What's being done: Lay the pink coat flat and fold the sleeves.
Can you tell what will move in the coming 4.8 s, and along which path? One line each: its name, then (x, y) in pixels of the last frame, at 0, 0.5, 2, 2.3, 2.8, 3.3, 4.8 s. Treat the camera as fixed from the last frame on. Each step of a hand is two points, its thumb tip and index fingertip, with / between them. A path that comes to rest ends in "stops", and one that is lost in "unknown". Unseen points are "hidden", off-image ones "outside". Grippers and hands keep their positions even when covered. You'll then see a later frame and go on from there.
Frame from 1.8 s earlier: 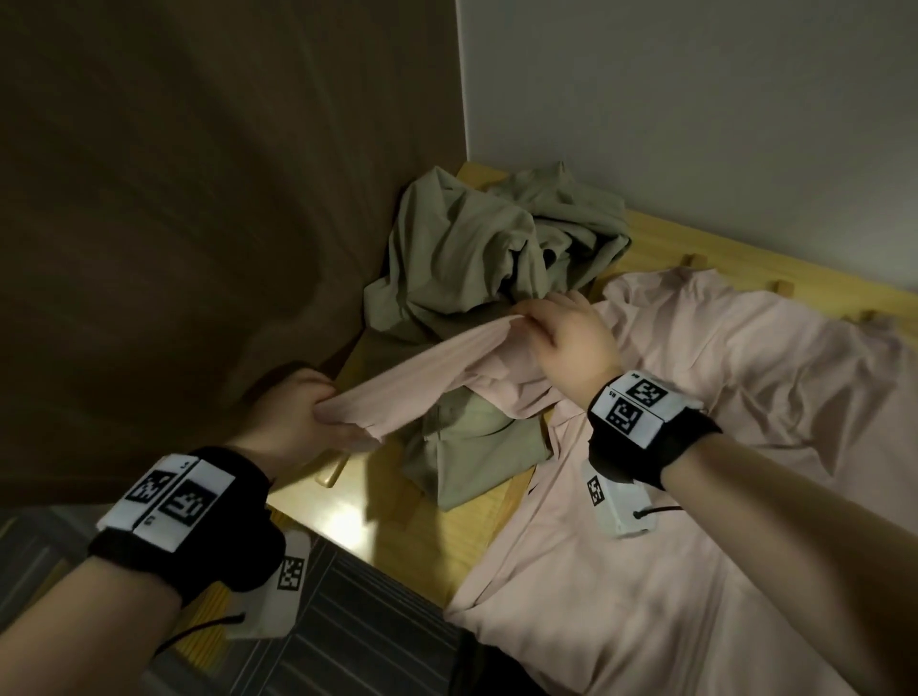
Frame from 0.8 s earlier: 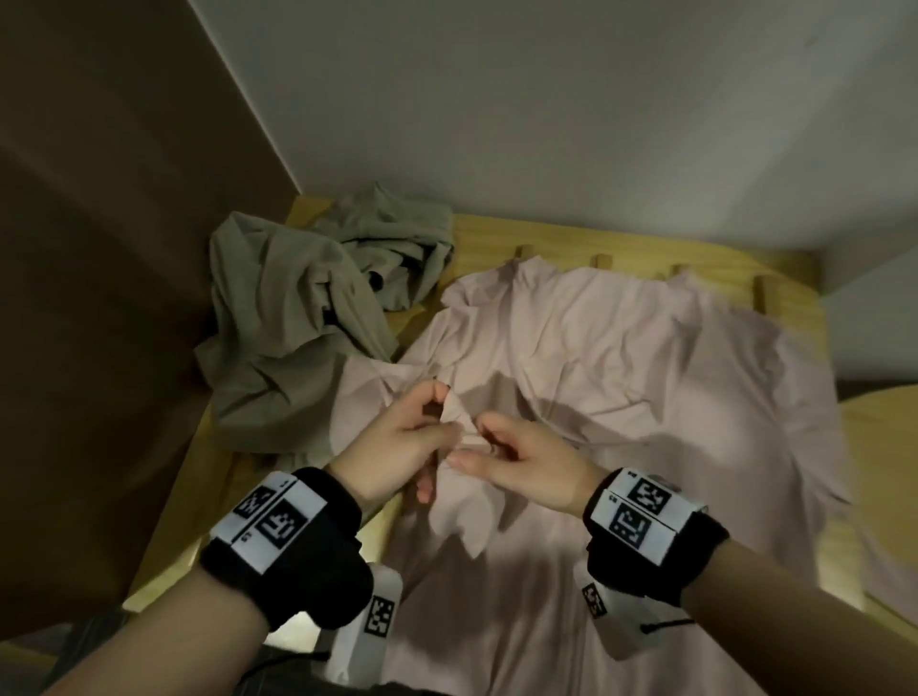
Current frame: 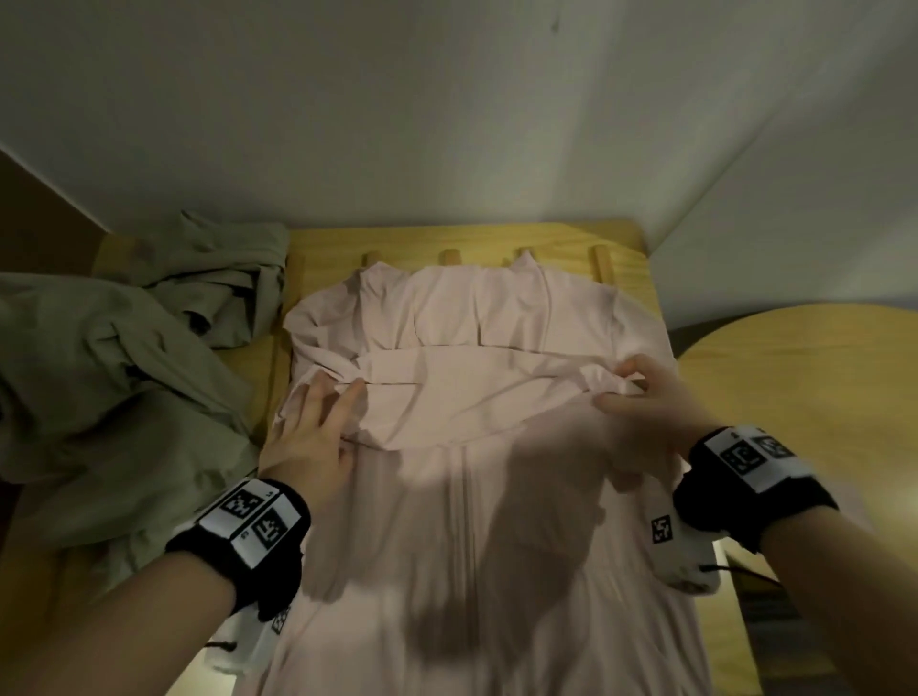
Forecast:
pink coat: (466, 481) (467, 475) (469, 458) (467, 458) (468, 454) (468, 457) (462, 467)
left hand: (345, 439)/(354, 371) (304, 428)/(323, 376) (320, 314)/(308, 308) (440, 406)/(446, 380) (406, 388)/(415, 386) (403, 395)/(413, 398) (319, 370)/(325, 333)
right hand: (592, 393)/(608, 382) (638, 372)/(625, 383) (653, 390)/(668, 378) (676, 396)/(693, 381) (689, 405)/(688, 388) (618, 394)/(623, 378) (671, 395)/(683, 406)

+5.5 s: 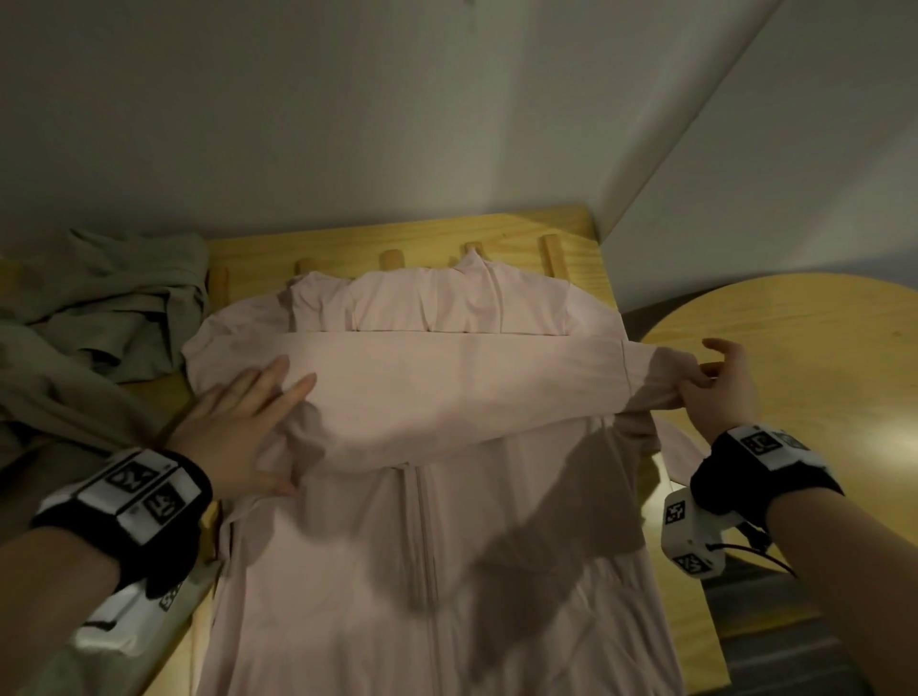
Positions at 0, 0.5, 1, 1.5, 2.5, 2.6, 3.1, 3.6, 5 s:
pink coat: (423, 481) (425, 478) (425, 475) (384, 449) (407, 417) (406, 413) (401, 407) (400, 406) (419, 406)
left hand: (307, 487)/(299, 364) (313, 491)/(304, 358) (431, 457)/(429, 371) (568, 465)/(595, 392) (570, 465)/(592, 398) (571, 466)/(593, 399) (572, 467)/(594, 401) stops
right hand: (692, 379)/(708, 343) (627, 335)/(636, 303) (594, 388)/(598, 378) (662, 430)/(661, 416) (728, 419)/(734, 401) (726, 421)/(734, 396) (722, 438)/(732, 419) (740, 490)/(752, 480) (786, 554)/(789, 570)

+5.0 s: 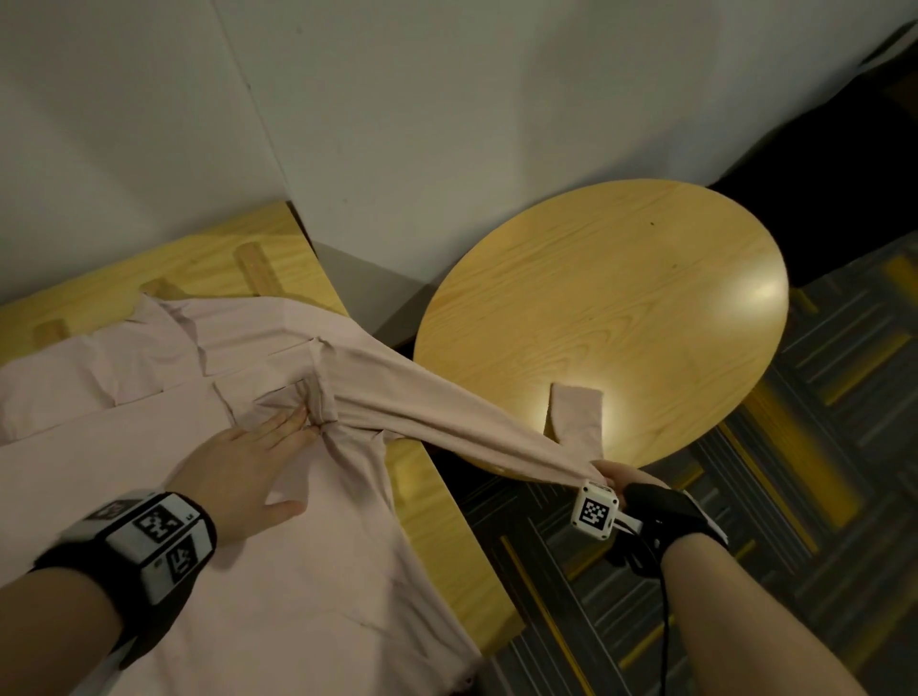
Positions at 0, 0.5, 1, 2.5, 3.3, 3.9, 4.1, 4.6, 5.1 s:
pink coat: (165, 481) (165, 471) (170, 470) outside (75, 610) (104, 624) (124, 620) (83, 648) (124, 615)
left hand: (322, 491)/(334, 413) (327, 494)/(340, 413) (328, 493)/(338, 413) outside outside outside outside outside outside
right hand: (586, 466)/(588, 482) (628, 425)/(642, 413) (667, 426)/(696, 406) (70, 384)/outside outside (43, 615)/outside (50, 621)/outside outside outside

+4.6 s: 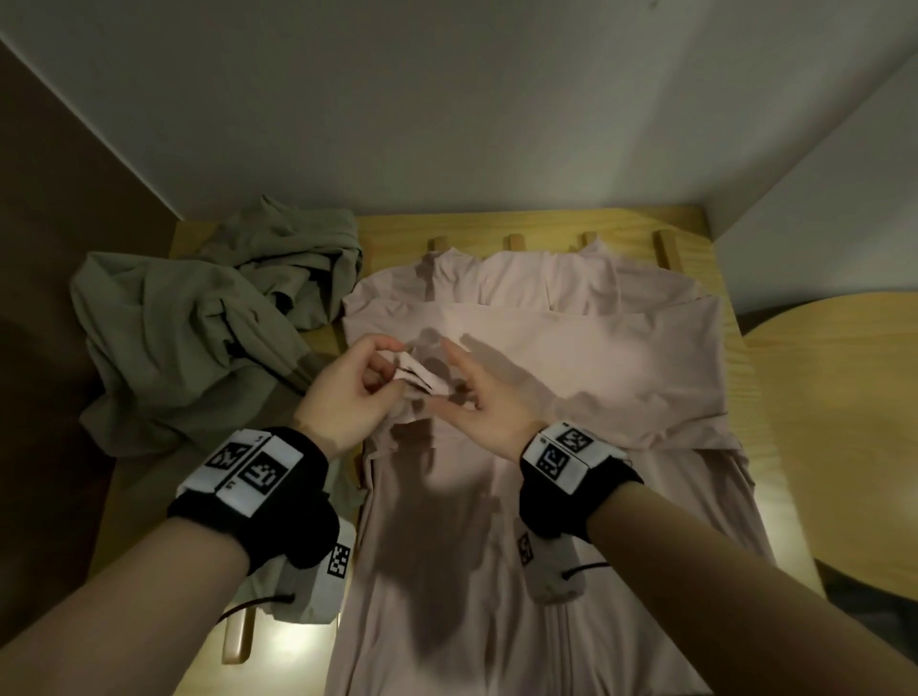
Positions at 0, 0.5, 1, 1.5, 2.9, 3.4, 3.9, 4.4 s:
pink coat: (545, 466) (548, 461) (545, 450) (541, 441) (546, 429) (552, 440) (549, 444) (565, 455)
left hand: (403, 377)/(406, 348) (412, 431)/(401, 397) (405, 424)/(401, 380) (394, 427)/(392, 397) (393, 406)/(366, 416) (380, 434)/(366, 439) (391, 444)/(363, 450) (471, 486)/(458, 481)
right hand: (423, 398)/(436, 341) (457, 352)/(462, 362) (462, 391)/(458, 388) (416, 375)/(417, 381) (392, 394)/(393, 392) (363, 399)/(389, 392) (376, 397)/(391, 376) (422, 390)/(415, 374)

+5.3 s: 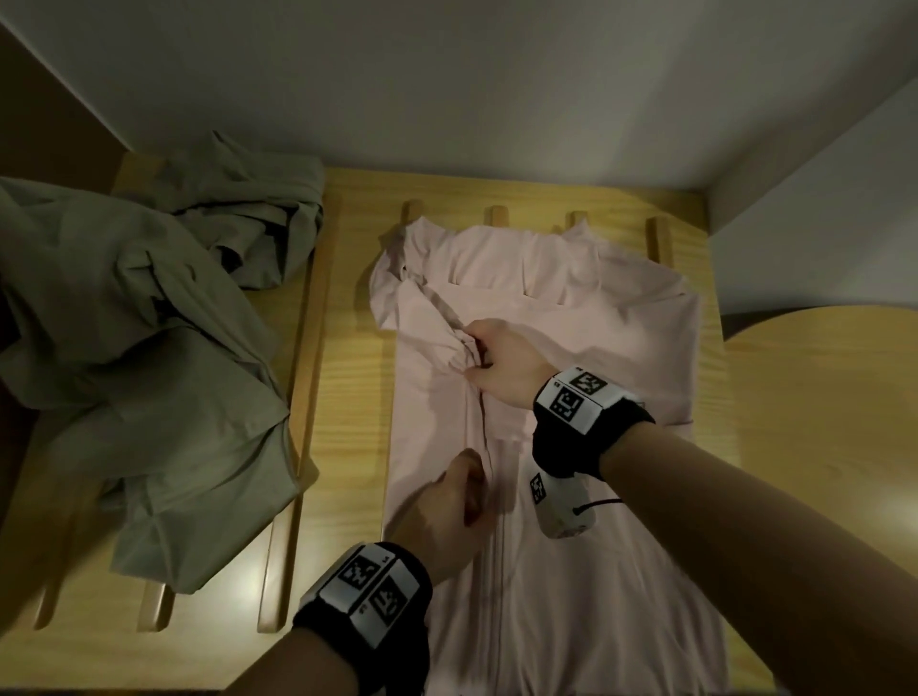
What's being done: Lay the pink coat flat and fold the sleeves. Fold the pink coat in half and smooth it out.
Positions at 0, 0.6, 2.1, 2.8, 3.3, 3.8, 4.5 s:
pink coat: (538, 459) (528, 448) (537, 414) (544, 408) (538, 421) (549, 416) (513, 406)
left hand: (490, 505)/(483, 477) (404, 343)/(394, 319) (449, 288)/(450, 246) (482, 306)/(476, 252) (536, 374)/(543, 320) (537, 370)/(542, 320) (536, 292)/(554, 275)
right hand: (467, 363)/(461, 354) (464, 372)/(462, 337) (483, 339)/(474, 320) (628, 316)/(657, 282) (661, 346)/(683, 347) (652, 311)/(662, 316) (539, 306)/(545, 305)

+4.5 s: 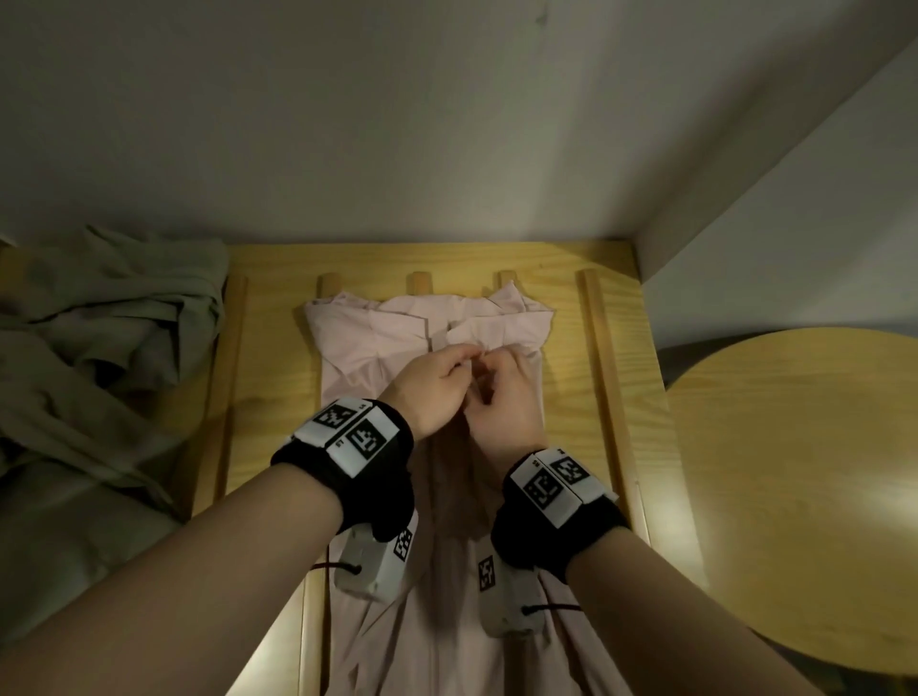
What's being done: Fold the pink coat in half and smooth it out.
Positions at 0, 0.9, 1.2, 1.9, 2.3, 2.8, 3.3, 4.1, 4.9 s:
pink coat: (445, 495) (443, 513) (437, 518) (434, 549) (429, 550) (427, 557) (428, 575) (434, 609) (438, 590)
left hand: (460, 365)/(481, 343) (475, 404)/(465, 337) (482, 480)/(461, 466) (463, 484)/(451, 489) (462, 493)/(453, 491) (462, 489)/(451, 485) (456, 509)/(450, 486) outside outside
right hand: (465, 380)/(471, 379) (481, 525)/(466, 461) (459, 566)/(446, 489) (479, 666)/(479, 637) outside/(468, 680) outside outside outside outside

